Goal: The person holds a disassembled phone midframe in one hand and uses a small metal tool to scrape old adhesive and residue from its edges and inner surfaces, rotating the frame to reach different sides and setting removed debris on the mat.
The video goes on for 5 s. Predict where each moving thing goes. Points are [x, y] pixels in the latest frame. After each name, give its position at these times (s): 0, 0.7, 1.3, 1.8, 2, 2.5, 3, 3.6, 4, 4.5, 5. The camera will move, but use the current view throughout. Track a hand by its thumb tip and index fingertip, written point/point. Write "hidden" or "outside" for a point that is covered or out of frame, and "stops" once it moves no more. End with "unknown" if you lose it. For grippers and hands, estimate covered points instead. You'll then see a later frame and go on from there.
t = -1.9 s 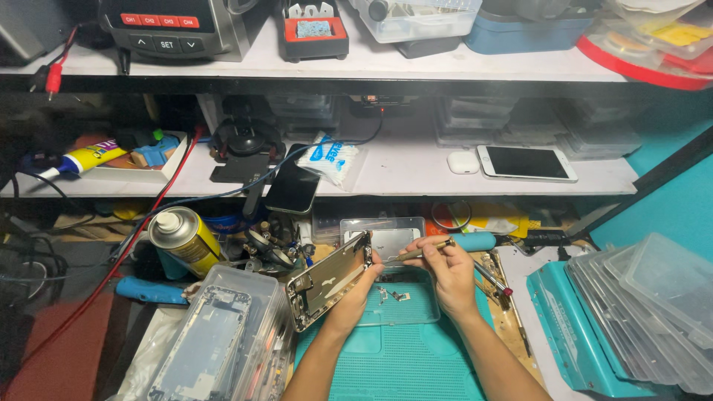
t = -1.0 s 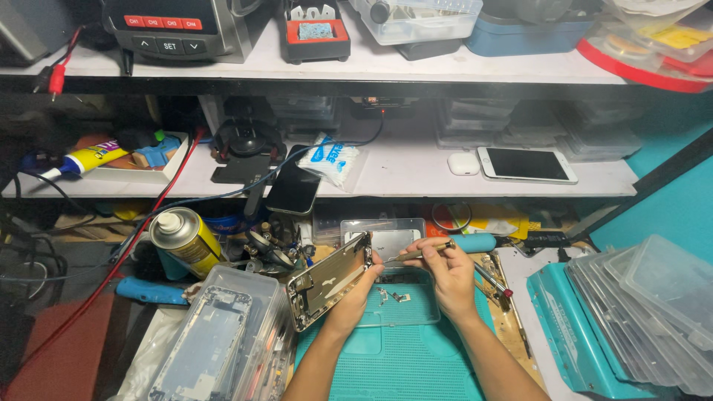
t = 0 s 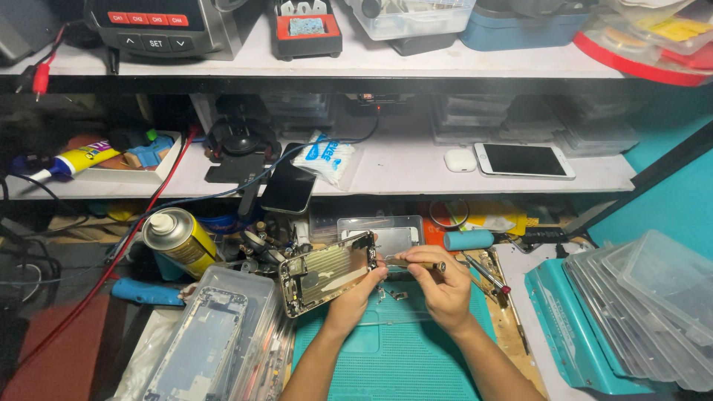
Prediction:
gold phone midframe: [328, 274] [331, 276] [334, 286] [358, 296] [359, 297] [360, 295] [358, 294] [359, 292] [361, 291] [358, 282] [353, 281]
left hand: [381, 269]/[376, 241] [383, 269]/[384, 259] [373, 263]/[376, 256] [371, 264]/[363, 235] [370, 263]/[364, 235] [369, 265]/[368, 235] [368, 265]/[366, 235] [368, 266]/[367, 235] [373, 267]/[373, 236] stops
right hand: [412, 265]/[408, 261] [408, 264]/[406, 259] [400, 266]/[403, 261] [397, 269]/[401, 260] [399, 263]/[397, 263] [397, 265]/[400, 257] stops

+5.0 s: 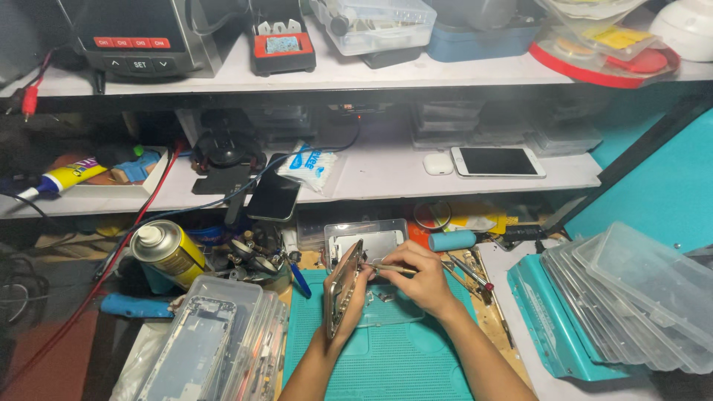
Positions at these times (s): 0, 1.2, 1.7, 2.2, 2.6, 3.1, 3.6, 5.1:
gold phone midframe: [344, 288] [345, 288] [341, 289] [338, 287] [327, 280] [328, 280] [331, 282] [331, 272]
small metal scraping tool: [393, 268] [392, 269] [390, 272] [393, 271] [399, 270] [406, 262] [406, 261] [415, 256]
left hand: [366, 270]/[362, 243] [362, 268]/[357, 241] [366, 272]/[366, 257] [370, 273]/[373, 268] [370, 274]/[375, 269] [379, 282]/[384, 277] [380, 281]/[384, 278] [370, 277]/[376, 277]
right hand: [385, 274]/[386, 262] [383, 267]/[382, 263] [381, 280]/[385, 263] [384, 275]/[386, 264] [392, 271]/[392, 264] [401, 263]/[401, 255] [402, 261]/[402, 254] [404, 257]/[406, 248]

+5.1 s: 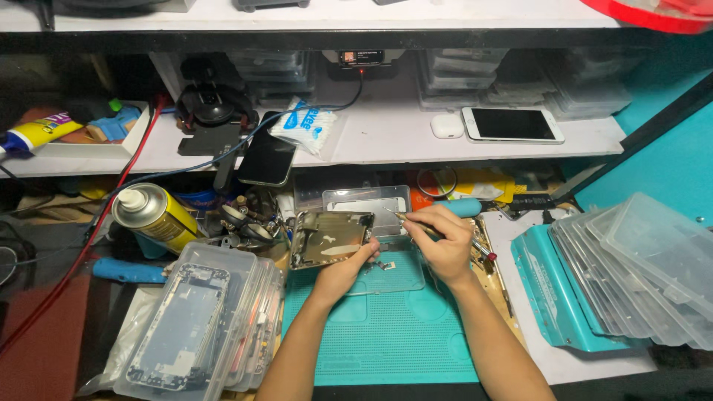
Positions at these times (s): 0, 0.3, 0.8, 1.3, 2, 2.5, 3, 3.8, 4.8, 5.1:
gold phone midframe: [331, 238] [303, 251] [301, 255] [306, 255] [309, 256] [309, 254] [316, 242] [304, 218] [307, 216] [310, 217]
small metal scraping tool: [419, 224] [401, 237] [398, 242] [398, 241] [399, 242] [400, 240] [414, 231] [402, 240] [394, 240] [394, 241]
left hand: [371, 245]/[377, 244] [360, 235]/[353, 216] [360, 236]/[358, 227] [361, 234]/[361, 231] [362, 237]/[363, 235] [363, 235]/[363, 233] [358, 228]/[366, 240] [355, 231]/[349, 230] stops
right hand: [407, 225]/[410, 216] [394, 242]/[394, 232] [392, 246]/[391, 237] [393, 245]/[392, 237] [394, 246]/[393, 238] [393, 244]/[392, 236] [404, 233]/[405, 225] [393, 240]/[392, 232] stops

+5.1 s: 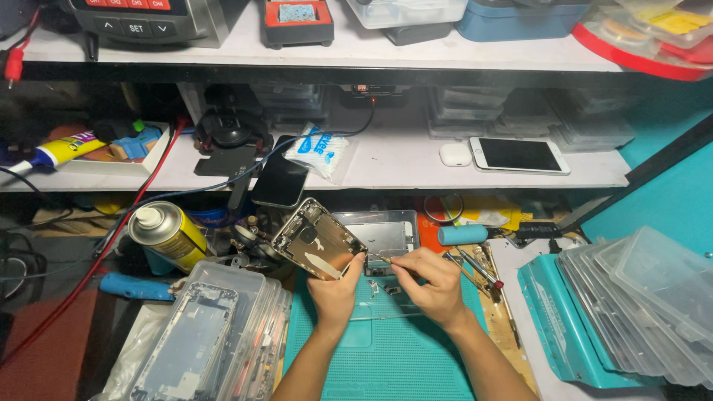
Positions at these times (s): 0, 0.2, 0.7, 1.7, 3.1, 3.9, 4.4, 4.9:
gold phone midframe: [319, 239] [321, 242] [328, 246] [335, 252] [350, 250] [338, 254] [313, 242] [299, 233]
small metal scraping tool: [401, 266] [400, 267] [397, 267] [398, 264] [400, 264] [398, 262] [405, 254] [421, 252]
left hand: [361, 256]/[357, 257] [361, 257]/[356, 257] [362, 256]/[358, 256] [364, 257]/[360, 257] [366, 260]/[361, 254] [364, 256]/[363, 258] [348, 250]/[352, 249] [325, 253]/[341, 257]
right hand: [396, 267]/[395, 259] [395, 267]/[394, 259] [393, 267]/[392, 259] [390, 266]/[393, 254] [396, 260]/[394, 253] [393, 259]/[387, 257] [399, 258]/[399, 245] [414, 254]/[411, 247]

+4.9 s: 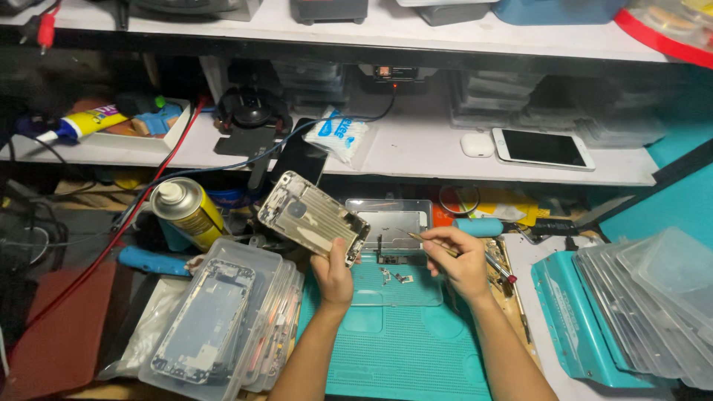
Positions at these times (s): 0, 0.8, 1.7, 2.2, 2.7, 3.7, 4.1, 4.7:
gold phone midframe: [313, 218] [322, 223] [321, 236] [313, 245] [306, 251] [324, 247] [326, 253] [333, 268]
left hand: [338, 240]/[353, 244] [360, 235]/[368, 233] [368, 238]/[371, 231] [367, 246]/[372, 239] [361, 245]/[365, 239] [368, 240]/[373, 241] [370, 238]/[379, 239] [386, 243]/[382, 230]
right hand: [427, 245]/[424, 238] [434, 244]/[433, 243] [445, 230]/[438, 226] [437, 235]/[429, 234] [424, 238]/[422, 241] [417, 244]/[426, 245] [417, 245]/[426, 242] [437, 231]/[437, 230]

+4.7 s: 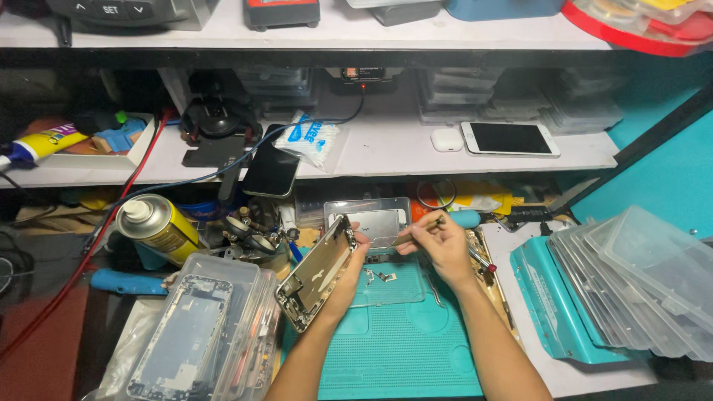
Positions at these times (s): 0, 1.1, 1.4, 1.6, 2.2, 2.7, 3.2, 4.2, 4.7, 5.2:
gold phone midframe: [316, 273] [315, 287] [316, 288] [309, 287] [305, 288] [305, 289] [315, 285] [320, 272] [325, 275] [329, 276]
small metal scraping tool: [414, 234] [412, 234] [408, 237] [402, 243] [400, 246] [400, 247] [402, 240] [396, 256] stops
left hand: [367, 244]/[363, 231] [375, 253]/[371, 244] [370, 253]/[368, 244] [364, 248]/[356, 237] [363, 248]/[352, 237] [364, 250]/[358, 242] [358, 242]/[353, 239] [364, 250]/[373, 243] stops
right hand: [417, 228]/[418, 226] [417, 227]/[414, 227] [414, 232]/[412, 230] [403, 246]/[406, 237] [397, 254]/[394, 247] [397, 254]/[393, 247] [402, 249]/[399, 241] [392, 258]/[388, 252] stops

